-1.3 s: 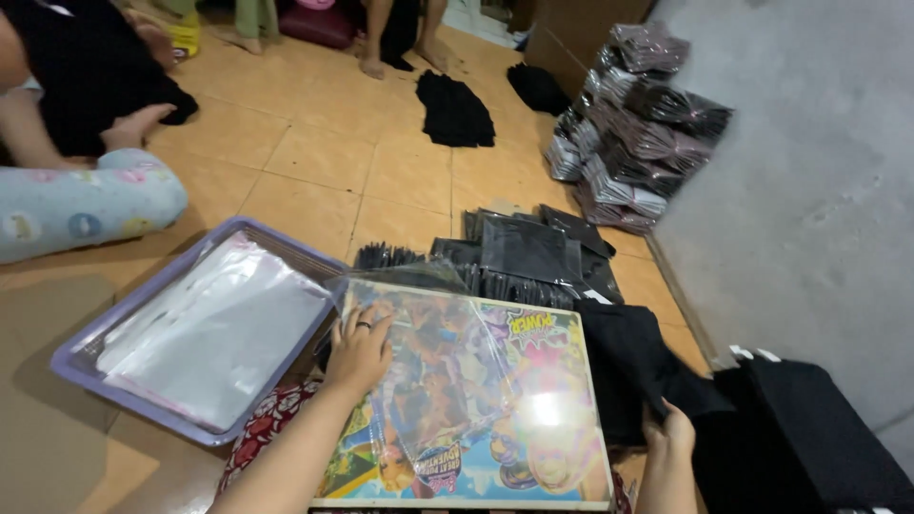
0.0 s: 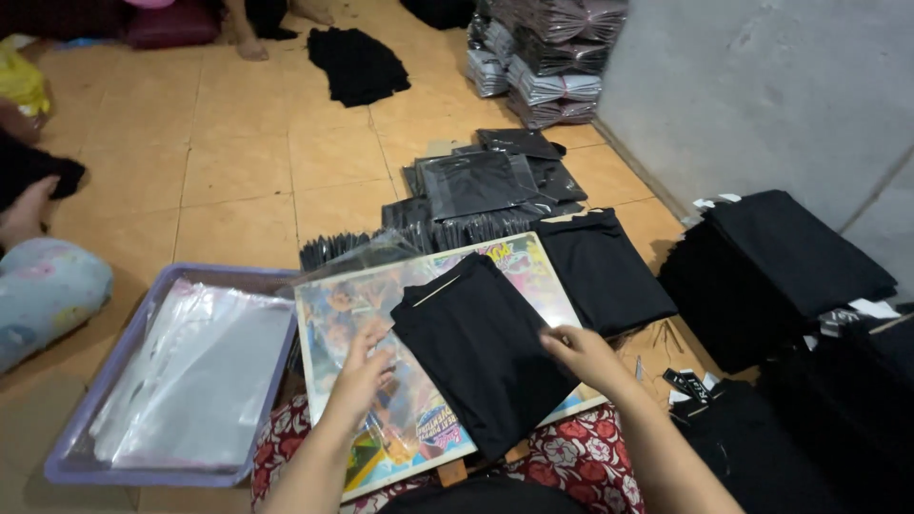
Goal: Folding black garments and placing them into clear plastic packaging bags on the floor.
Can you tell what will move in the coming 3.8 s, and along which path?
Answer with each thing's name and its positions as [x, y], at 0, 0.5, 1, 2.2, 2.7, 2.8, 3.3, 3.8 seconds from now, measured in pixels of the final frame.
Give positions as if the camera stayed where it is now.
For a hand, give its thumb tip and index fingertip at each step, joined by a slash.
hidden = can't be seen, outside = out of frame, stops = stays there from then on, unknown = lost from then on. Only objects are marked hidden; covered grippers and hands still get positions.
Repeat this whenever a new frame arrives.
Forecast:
black-handled scissors: [638, 374] [638, 374] [638, 374] [638, 374] [691, 351] [702, 346] [407, 310] [368, 326]
left hand: [384, 345]/[366, 315] [390, 331]/[386, 328] [376, 305]/[373, 306] [376, 310]/[372, 310] [373, 308]/[371, 307] [374, 308]/[373, 307] [383, 306]/[380, 306] [384, 309]/[381, 308]
right hand: [537, 343]/[537, 341] [490, 326]/[488, 328] [492, 321]/[489, 324] unknown

